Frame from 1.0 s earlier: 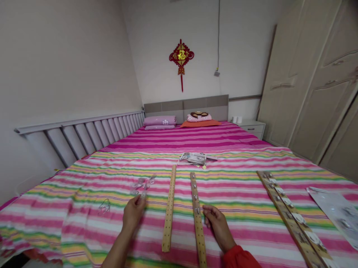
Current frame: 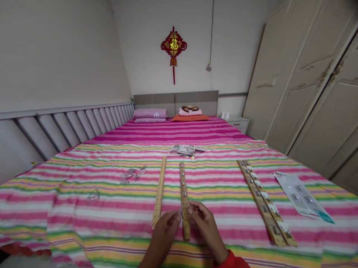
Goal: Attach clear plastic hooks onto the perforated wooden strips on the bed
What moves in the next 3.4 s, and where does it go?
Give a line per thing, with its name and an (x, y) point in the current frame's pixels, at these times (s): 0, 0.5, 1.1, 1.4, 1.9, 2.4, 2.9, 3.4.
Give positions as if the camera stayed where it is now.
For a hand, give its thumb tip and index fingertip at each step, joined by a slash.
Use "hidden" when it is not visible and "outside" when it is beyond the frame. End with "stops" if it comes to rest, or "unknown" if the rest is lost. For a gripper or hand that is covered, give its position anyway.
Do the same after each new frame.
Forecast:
clear plastic hook: (181, 215) (182, 220) (186, 215) (186, 210) stops
left hand: (182, 215)/(182, 213) (182, 225)/(181, 224) (185, 215)/(185, 214) (185, 209)/(183, 205) (184, 206)/(185, 205) (184, 205)/(183, 201) (184, 208)/(185, 201) (185, 209)/(186, 202)
right hand: (188, 209)/(187, 202) (187, 222)/(185, 215) (189, 217)/(188, 216) (189, 207)/(189, 211) (188, 203)/(190, 209) (188, 204)/(189, 209) (188, 205)/(188, 202) (187, 209)/(184, 202)

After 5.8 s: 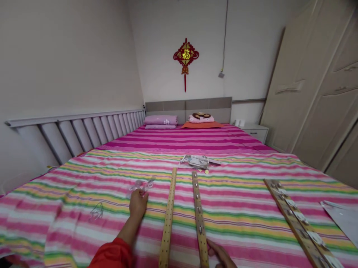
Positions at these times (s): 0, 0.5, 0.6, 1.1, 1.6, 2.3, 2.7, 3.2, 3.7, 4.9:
clear plastic hook: (142, 191) (139, 193) (140, 194) (147, 198) (141, 200) (143, 206) (140, 203) (166, 220) outside (204, 253)
left hand: (146, 192)/(144, 194) (139, 193)/(138, 196) unknown

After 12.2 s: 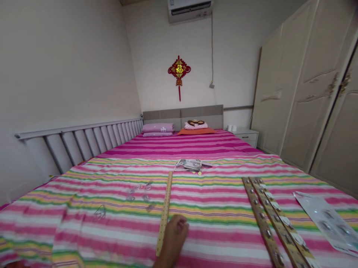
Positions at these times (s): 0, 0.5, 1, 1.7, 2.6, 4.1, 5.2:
plain perforated wooden strip: (166, 210) (166, 210) (186, 214) (194, 221) stops
clear plastic hook: (151, 206) (151, 206) (151, 206) (151, 206) (170, 201) (190, 201) (189, 176)
left hand: (186, 224)/(187, 223) (167, 215)/(167, 215) (190, 225)/(190, 223) (151, 207)/(151, 204) (168, 201)/(167, 201) (190, 200)/(188, 202) (187, 177)/(187, 177)

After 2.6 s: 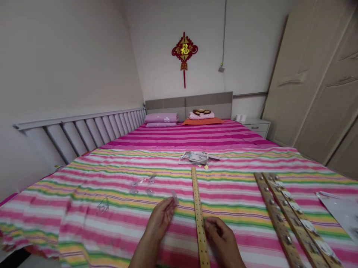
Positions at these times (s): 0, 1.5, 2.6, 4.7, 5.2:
clear plastic hook: (175, 198) (198, 200) (195, 170) stops
left hand: (172, 199)/(171, 198) (197, 198)/(195, 200) (193, 171)/(192, 171) (195, 175)/(192, 169) (152, 188)/(153, 185)
right hand: (205, 222)/(204, 222) (201, 193)/(201, 196) (196, 167)/(197, 167) (197, 176)/(200, 174) (202, 191)/(204, 187)

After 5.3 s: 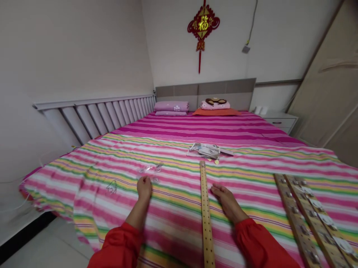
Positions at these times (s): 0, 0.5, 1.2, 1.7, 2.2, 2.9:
clear plastic hook: (156, 180) (160, 179) (198, 194) (198, 194) (203, 190) (203, 186)
left hand: (149, 177)/(151, 177) (157, 174)/(158, 177) (194, 189)/(192, 189) (195, 183)/(195, 187) (198, 188)/(196, 186) (205, 189)/(202, 189)
right hand: (210, 189)/(213, 184) (212, 193)/(215, 192) (204, 201)/(201, 192) (208, 195)/(206, 196) (213, 192)/(213, 191) (206, 191)/(204, 186)

